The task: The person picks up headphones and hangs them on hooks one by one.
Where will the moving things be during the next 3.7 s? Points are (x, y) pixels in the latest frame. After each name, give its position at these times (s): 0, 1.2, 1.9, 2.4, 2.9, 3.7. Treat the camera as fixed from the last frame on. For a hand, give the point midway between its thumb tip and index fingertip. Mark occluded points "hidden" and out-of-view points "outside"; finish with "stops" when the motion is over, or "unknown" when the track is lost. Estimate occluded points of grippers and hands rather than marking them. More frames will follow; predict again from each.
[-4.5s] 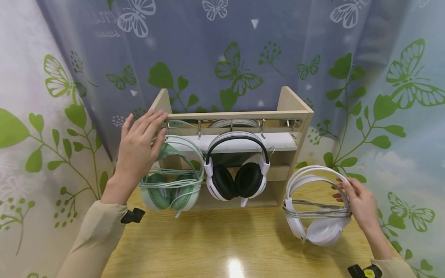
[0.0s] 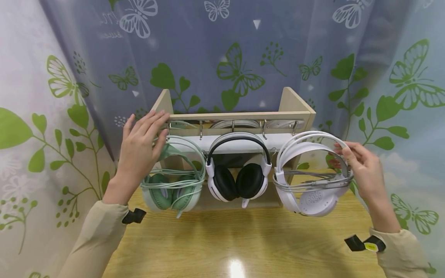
white headphones with wrapped gray cable: (312, 175) (308, 174) (305, 172) (304, 171) stops
right hand: (331, 147) (327, 147) (323, 146) stops

